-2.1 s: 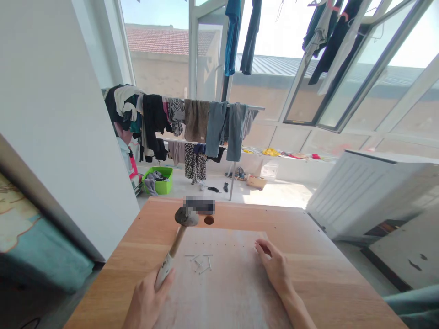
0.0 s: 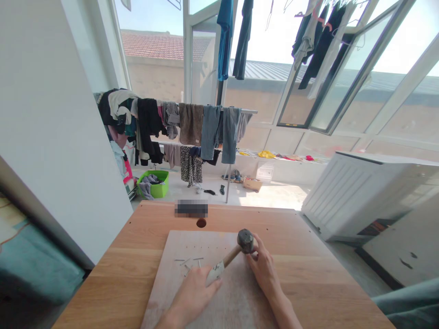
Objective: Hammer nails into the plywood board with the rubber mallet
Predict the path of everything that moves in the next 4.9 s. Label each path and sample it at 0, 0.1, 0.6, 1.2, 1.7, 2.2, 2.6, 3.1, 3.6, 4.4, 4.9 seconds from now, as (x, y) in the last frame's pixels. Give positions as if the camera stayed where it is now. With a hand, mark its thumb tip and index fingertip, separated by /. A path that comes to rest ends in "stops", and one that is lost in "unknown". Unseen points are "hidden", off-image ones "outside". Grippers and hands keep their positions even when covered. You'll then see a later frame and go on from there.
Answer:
rubber mallet: (230, 257) (224, 254) (192, 246) (190, 245) (193, 246) (196, 246) (217, 253) (221, 259) (218, 258) (176, 244) (177, 243)
small metal nail: hidden hidden hidden (200, 260) (234, 246) (234, 247) (234, 248) hidden hidden (233, 248) (233, 248)
small metal nail: hidden hidden hidden hidden hidden hidden hidden hidden hidden (192, 257) (215, 254)
left hand: (220, 279)/(220, 284) (215, 276)/(214, 282) (193, 265)/(193, 272) (191, 264)/(191, 267) (190, 267)/(191, 271) (192, 269)/(193, 273) (207, 276)/(207, 274) (210, 283)/(211, 282) (204, 282)/(204, 280) (178, 264)/(179, 268) (177, 263)/(178, 271)
right hand: (248, 251)/(250, 234) (248, 250)/(250, 234) (222, 261)/(215, 260) (212, 268)/(206, 268) (238, 247)/(235, 247) (236, 248)/(232, 241) (236, 248)/(235, 244) (239, 252)/(234, 238) (238, 250)/(233, 236) (202, 261)/(194, 262) (221, 260)/(214, 263)

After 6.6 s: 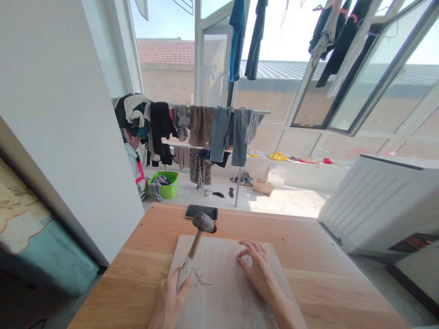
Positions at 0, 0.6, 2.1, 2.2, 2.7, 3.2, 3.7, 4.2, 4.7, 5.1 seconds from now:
rubber mallet: (193, 250) (223, 267) (178, 257) (178, 257) (185, 258) (186, 258) (202, 262) (213, 268) (189, 256) (187, 257)
small metal nail: hidden hidden hidden (199, 271) (231, 253) (229, 256) stops
left hand: (192, 272)/(192, 278) (211, 294)/(211, 290) (176, 281)/(179, 278) (177, 281)/(180, 276) (180, 285)/(183, 282) (181, 283)/(184, 285) (192, 290)/(189, 282) (201, 296)/(202, 289) (184, 283)/(184, 279) (182, 281)/(183, 277)
right hand: (243, 257)/(238, 247) (245, 257)/(240, 239) (216, 283)/(205, 280) (212, 287)/(201, 284) (235, 255)/(231, 256) (233, 258)/(229, 260) (233, 257)/(227, 239) (236, 258)/(231, 233) (232, 251)/(229, 240) (198, 282)/(191, 284)

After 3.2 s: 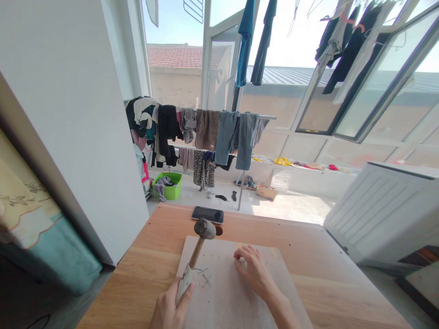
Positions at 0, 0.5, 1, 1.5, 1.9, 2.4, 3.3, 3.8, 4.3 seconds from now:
rubber mallet: (194, 259) (210, 263) (220, 269) (197, 257) (195, 258) (195, 258) (202, 261) (197, 262) (193, 263)
small metal nail: hidden hidden hidden hidden (197, 274) (220, 252) (227, 258) hidden hidden
left hand: (189, 282)/(192, 285) (200, 290)/(197, 282) (209, 297)/(209, 291) (192, 282)/(191, 279) (191, 281)/(191, 278) (191, 281)/(193, 279) (195, 285)/(195, 287) unknown
right hand: (240, 261)/(236, 263) (240, 260)/(234, 242) (243, 262)/(238, 236) (239, 254)/(236, 243) (206, 283)/(199, 285) (227, 258)/(218, 257) (232, 260)/(225, 247) (235, 262)/(227, 240) (216, 278)/(209, 277)

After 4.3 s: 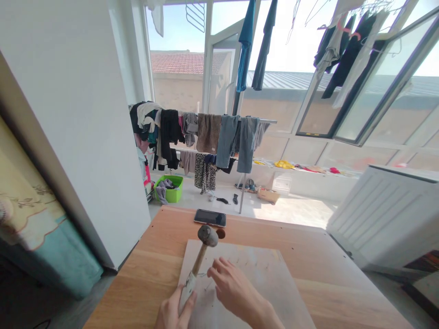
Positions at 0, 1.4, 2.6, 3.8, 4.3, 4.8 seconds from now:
rubber mallet: (197, 266) hidden (181, 269) hidden hidden (192, 268)
small metal nail: (209, 275) (222, 262) hidden hidden hidden hidden
small metal nail: hidden hidden (200, 264) (214, 258) stops
right hand: (220, 282)/(212, 280) (228, 262)/(224, 242) (214, 274)/(203, 271) (220, 261)/(214, 260) (222, 262)/(216, 236) (221, 261)/(216, 234)

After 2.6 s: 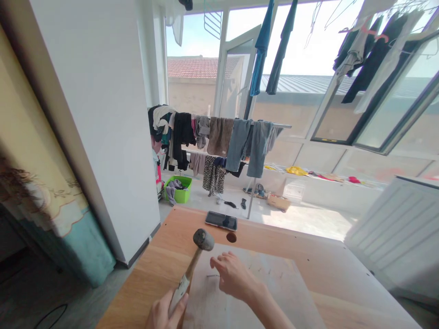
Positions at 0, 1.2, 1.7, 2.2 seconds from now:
rubber mallet: (191, 269) hidden hidden (202, 269)
small metal nail: (212, 265) (226, 260) stops
right hand: (226, 277)/(215, 272) (232, 264)/(226, 263) (233, 266)/(227, 239) (233, 265)/(228, 237)

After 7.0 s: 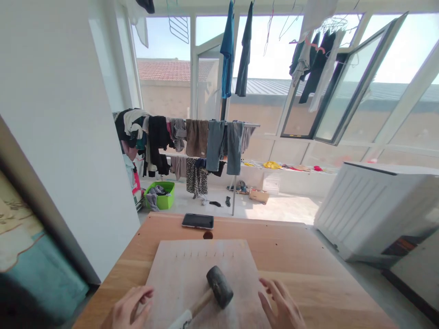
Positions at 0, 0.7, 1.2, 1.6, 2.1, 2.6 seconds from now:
right hand: (259, 292)/(256, 283) (225, 252)/(219, 253) (215, 248)/(212, 252) (209, 249)/(205, 252) (211, 258)/(209, 259) unknown

